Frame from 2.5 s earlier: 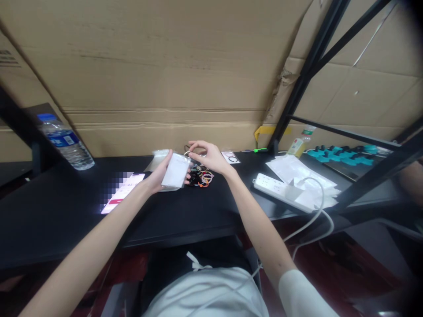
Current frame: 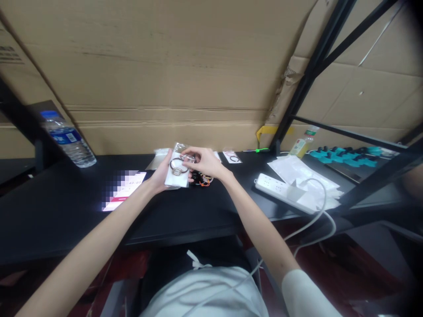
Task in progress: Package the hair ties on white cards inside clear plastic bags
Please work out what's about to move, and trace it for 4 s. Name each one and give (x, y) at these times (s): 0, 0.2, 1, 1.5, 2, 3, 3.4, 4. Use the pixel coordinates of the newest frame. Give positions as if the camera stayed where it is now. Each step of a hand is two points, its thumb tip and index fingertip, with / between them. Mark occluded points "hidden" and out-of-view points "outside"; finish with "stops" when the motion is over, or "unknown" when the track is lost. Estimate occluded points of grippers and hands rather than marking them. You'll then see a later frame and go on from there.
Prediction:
black hair tie with pale ring charm: (178, 166) (178, 165) (180, 167) (179, 170) (178, 171) (178, 172) (180, 173) (181, 174)
right hand: (184, 165)/(181, 158) (186, 161)/(180, 157) (183, 161)/(186, 157) (185, 163)/(182, 161) (187, 147)/(181, 164) (180, 165)/(180, 168) (184, 162)/(184, 157) (184, 162)/(183, 154)

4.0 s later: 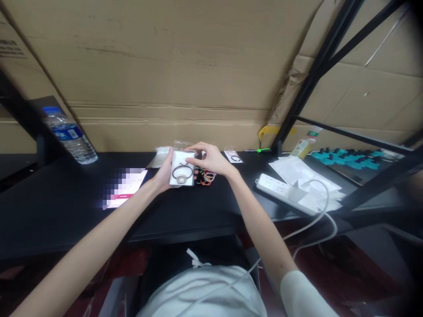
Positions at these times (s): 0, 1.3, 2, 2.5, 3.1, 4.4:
clear plastic bag with white card inside: (182, 166) (188, 165) (188, 165) (189, 165) (191, 165) (203, 153)
black hair tie with pale ring charm: (182, 173) (188, 168) (188, 168) (189, 168) (191, 168) (203, 154)
left hand: (174, 147)/(195, 154) (180, 153)/(181, 147) (179, 154)/(187, 154) (186, 158)/(185, 152) (186, 158)/(186, 151) (164, 149)/(159, 149)
right hand: (186, 161)/(184, 153) (193, 149)/(188, 150) (193, 154)/(189, 152) (192, 155)/(195, 139) (197, 157)/(194, 151) (207, 153)/(205, 151)

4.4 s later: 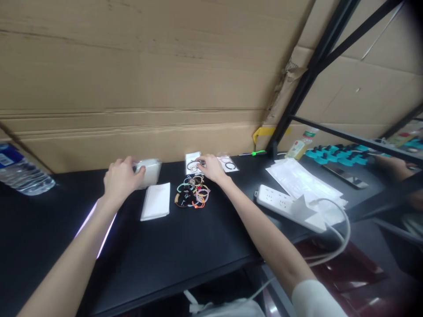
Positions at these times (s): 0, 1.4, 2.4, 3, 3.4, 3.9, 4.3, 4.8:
clear plastic bag: (148, 172) (153, 162) (173, 167) (172, 163) (166, 154) (169, 155) (174, 153) (170, 151)
left hand: (144, 167)/(138, 166) (163, 165)/(149, 154) (183, 177)/(173, 154) (183, 172)/(176, 149) (163, 127)/(189, 156) (179, 151)/(187, 154) (182, 149)/(192, 155) (167, 133)/(186, 154)
right hand: (198, 164)/(195, 162) (195, 160)/(189, 159) (183, 160)/(182, 158) (186, 154)/(185, 156) (182, 136)/(181, 139) (178, 133)/(177, 137) (184, 138)/(182, 143) (174, 146)/(174, 150)

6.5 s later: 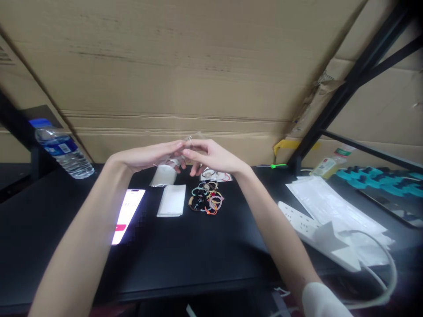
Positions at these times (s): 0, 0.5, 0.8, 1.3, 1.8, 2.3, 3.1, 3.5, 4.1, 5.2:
clear plastic bag: (183, 151) (188, 152) (191, 147) (183, 142) (191, 152) (191, 145) (192, 148) (193, 147) (198, 146) (192, 153)
white card: (172, 200) (172, 200) (172, 200) (172, 200) (172, 200) (229, 117) (217, 121) (218, 123) (207, 140) (194, 149)
left hand: (185, 145)/(197, 158) (189, 142)/(201, 158) (193, 141)/(206, 152) (177, 136)/(193, 152) (187, 145)/(199, 161) (187, 136)/(200, 150) (191, 134)/(207, 148) (191, 130)/(209, 147) (193, 136)/(209, 153) (188, 143)/(206, 155)
right hand: (181, 151)/(174, 151) (191, 146)/(182, 158) (197, 137)/(190, 149) (178, 180)/(185, 177) (178, 191)/(182, 180) (235, 120)/(236, 117) (225, 125)/(222, 119) (228, 125)/(224, 116) (215, 135)/(212, 133) (202, 139)/(201, 130)

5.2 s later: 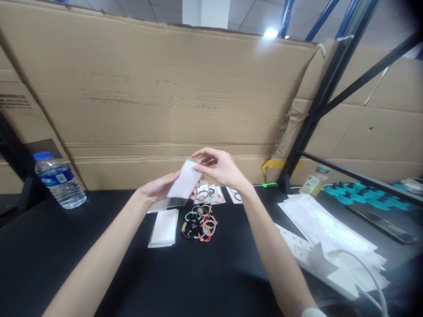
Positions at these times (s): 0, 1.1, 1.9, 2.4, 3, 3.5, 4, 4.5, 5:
clear plastic bag: (184, 180) (181, 182) (182, 178) (178, 180) (179, 180) (180, 176) (178, 174) (178, 174) (178, 177)
white card: (185, 180) (181, 181) (182, 179) (178, 180) (179, 180) (179, 176) (177, 177) stops
left hand: (181, 172)/(198, 181) (180, 172)/(195, 175) (178, 167)/(196, 173) (175, 165)/(193, 174) (178, 166)/(193, 173) (178, 165)/(193, 169) (177, 168)/(190, 168) (175, 171)/(189, 161) (176, 172)/(191, 164)
right hand: (193, 168)/(192, 160) (192, 174)/(193, 174) (198, 168)/(191, 164) (194, 171)/(187, 167) (192, 172)/(186, 168) (193, 167)/(188, 168) (197, 168)/(192, 168) (203, 213)/(197, 209) (196, 211)/(197, 206)

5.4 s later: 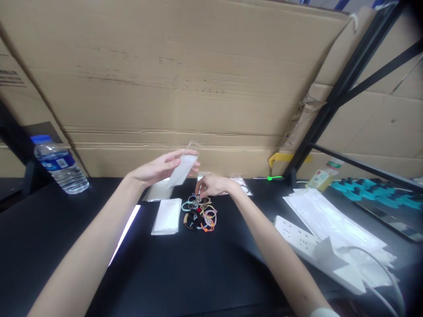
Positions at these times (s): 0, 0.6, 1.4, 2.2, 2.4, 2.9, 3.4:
clear plastic bag: (184, 166) (183, 165) (196, 184) (199, 195) (197, 194) (196, 190) (197, 196)
white card: (183, 170) (182, 169) (195, 185) (199, 196) (197, 195) (196, 191) (197, 197)
dark hair tie with red charm: (199, 203) (200, 196) (210, 157) (204, 174) (202, 177) (203, 182) (201, 194)
left hand: (182, 161)/(198, 155) (180, 157)/(198, 154) (193, 173)/(210, 177) (185, 181)/(212, 175) (183, 180)/(211, 172) (183, 177)/(207, 177) (184, 191)/(209, 176)
right hand: (201, 200)/(197, 196) (201, 189)/(198, 190) (214, 146)/(212, 146) (204, 163)/(202, 164) (203, 166)/(202, 165) (201, 168)/(199, 171) (191, 187)/(196, 182)

